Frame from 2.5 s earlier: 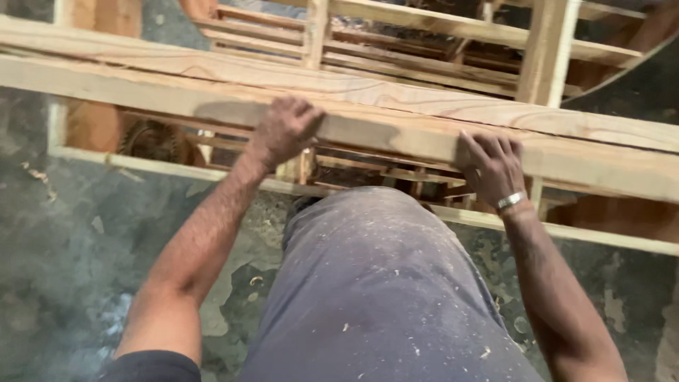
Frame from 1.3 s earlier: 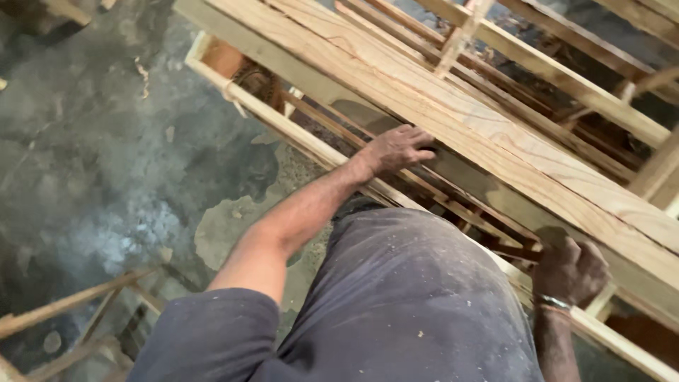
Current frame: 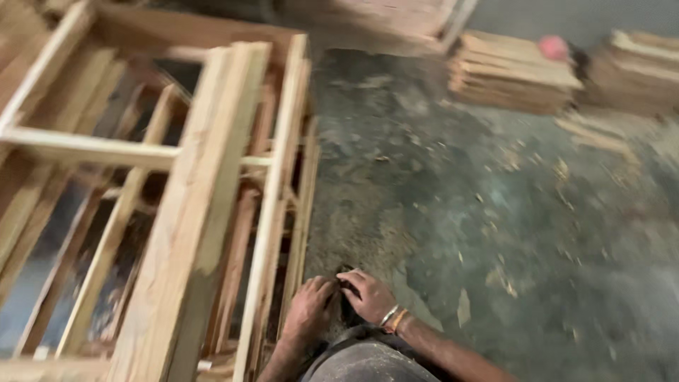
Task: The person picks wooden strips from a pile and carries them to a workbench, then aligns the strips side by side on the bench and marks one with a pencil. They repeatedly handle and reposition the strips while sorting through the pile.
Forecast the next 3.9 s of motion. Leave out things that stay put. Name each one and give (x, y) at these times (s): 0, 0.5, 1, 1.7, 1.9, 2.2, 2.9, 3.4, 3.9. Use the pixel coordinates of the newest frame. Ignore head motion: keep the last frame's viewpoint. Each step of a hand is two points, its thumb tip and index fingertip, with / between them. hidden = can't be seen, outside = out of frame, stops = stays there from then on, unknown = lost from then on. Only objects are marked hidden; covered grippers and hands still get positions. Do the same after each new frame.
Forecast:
left hand: (336, 297)/(337, 284) outside/(481, 380) outside outside outside outside outside outside outside
right hand: (345, 290)/(341, 276) outside/(506, 376) outside outside outside outside outside outside outside

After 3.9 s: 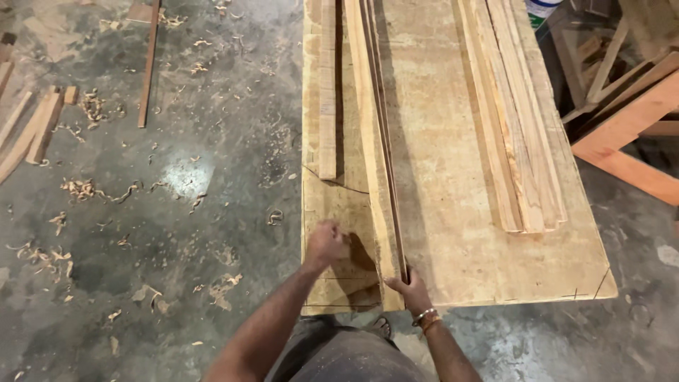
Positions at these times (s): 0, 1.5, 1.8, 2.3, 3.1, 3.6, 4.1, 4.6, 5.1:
bundle of long wooden strips: (371, 127) (361, 132) (361, 137) (366, 138) (363, 142) (362, 148) (380, 183) (406, 287) (411, 271)
left hand: (341, 227)/(340, 221) (349, 259)/(345, 234) (355, 255)/(341, 245) (355, 240)/(338, 227) (367, 254)/(355, 254) (359, 242)/(355, 248) (389, 292)/(381, 295) outside (397, 274)/(398, 263)
right hand: (381, 273)/(391, 260) (383, 278)/(399, 267) (369, 277)/(392, 266) (373, 279)/(391, 268) (379, 268)/(391, 264) (359, 266)/(398, 248) (382, 306)/(422, 293) outside (386, 331)/(442, 308)

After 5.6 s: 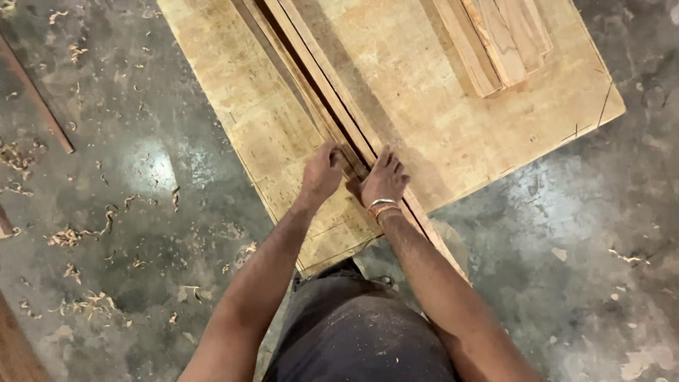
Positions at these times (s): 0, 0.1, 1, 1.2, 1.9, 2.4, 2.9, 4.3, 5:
bundle of long wooden strips: (345, 133) (344, 131) (409, 256) (434, 324) outside outside outside outside outside
left hand: (342, 152)/(340, 140) (336, 141)/(329, 137) (352, 191)/(393, 197) (386, 219)/(418, 223) outside outside outside outside outside
right hand: (343, 180)/(390, 137) (348, 181)/(388, 144) (416, 323)/(459, 292) (426, 379)/(475, 352) outside outside outside outside outside

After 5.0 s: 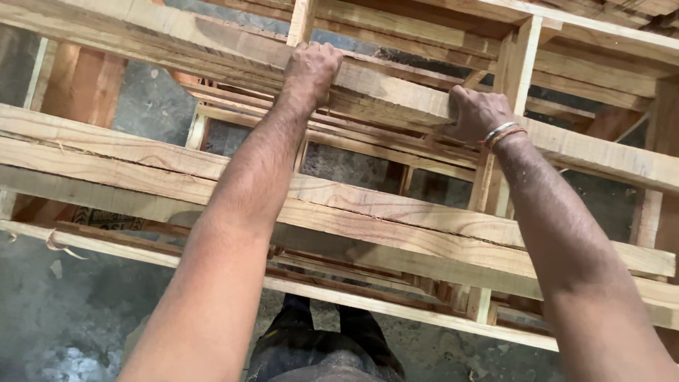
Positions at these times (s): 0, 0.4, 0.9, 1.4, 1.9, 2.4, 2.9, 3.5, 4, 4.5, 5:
bundle of long wooden strips: (387, 98) (385, 98) (387, 81) (383, 84) (386, 87) (381, 88) (377, 89) (377, 98) (377, 105) (375, 88) (377, 81)
left hand: (325, 96)/(334, 54) (327, 103)/(328, 68) (357, 69)/(350, 27) (352, 43)/(336, 40) (345, 64)/(340, 24) (340, 78)/(347, 38) (341, 83)/(336, 65) (339, 122)/(331, 78) (322, 120)/(310, 91) (318, 118)/(350, 37) (318, 107)/(346, 30)
right hand: (433, 131)/(456, 108) (435, 133)/(459, 110) (439, 86)/(466, 79) (439, 75)/(457, 75) (431, 93)/(456, 65) (429, 103)/(459, 67) (425, 117)/(448, 96) (411, 146)/(445, 116) (424, 157)/(441, 130) (424, 143)/(436, 65) (426, 134)/(436, 63)

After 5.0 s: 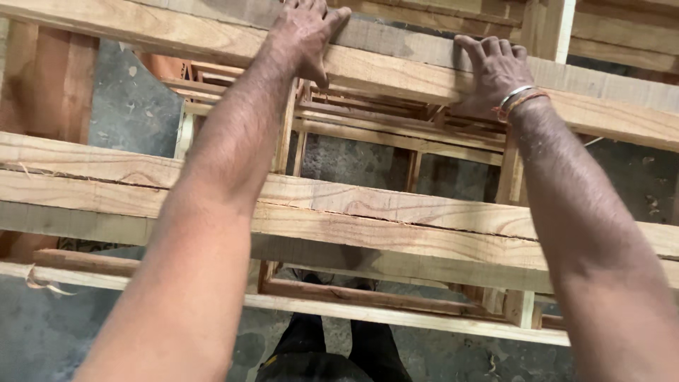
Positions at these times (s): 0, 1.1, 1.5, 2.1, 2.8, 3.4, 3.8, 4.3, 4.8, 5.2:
bundle of long wooden strips: (395, 62) (414, 102) (414, 102) hidden hidden hidden hidden hidden hidden hidden
left hand: (323, 97)/(351, 2) (363, 210)/(372, 186) (285, 381)/(277, 365) outside outside outside outside outside outside outside
right hand: (448, 119)/(456, 35) (376, 211)/(377, 177) (312, 380)/(296, 365) outside outside outside outside outside outside outside

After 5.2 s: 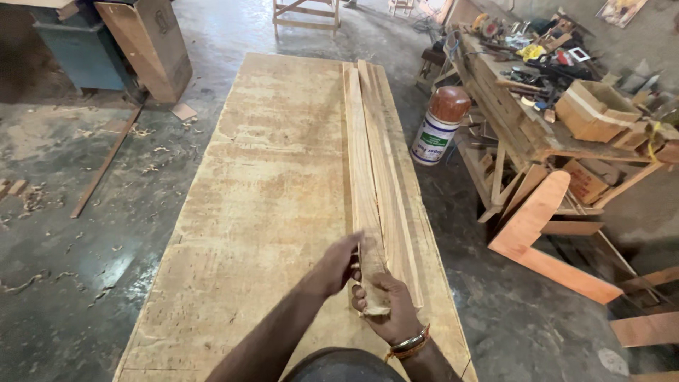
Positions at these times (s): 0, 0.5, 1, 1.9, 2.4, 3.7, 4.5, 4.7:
long pale wooden strip: (360, 164) (336, 177) (323, 170) (312, 169) (309, 170) (310, 159) stops
left hand: (361, 231)/(371, 245) (355, 246)/(358, 257) (330, 265)/(333, 270) (329, 275)/(310, 259) (327, 282)/(308, 273) (327, 262)/(309, 257) (329, 265)/(309, 258) (328, 270)/(309, 262)
right hand: (375, 274)/(362, 270) (354, 312)/(345, 300) (340, 284)/(325, 286) (325, 312)/(320, 284) (321, 320)/(314, 295) (319, 292)/(315, 271) (318, 296)/(316, 276) (318, 297)/(318, 280)

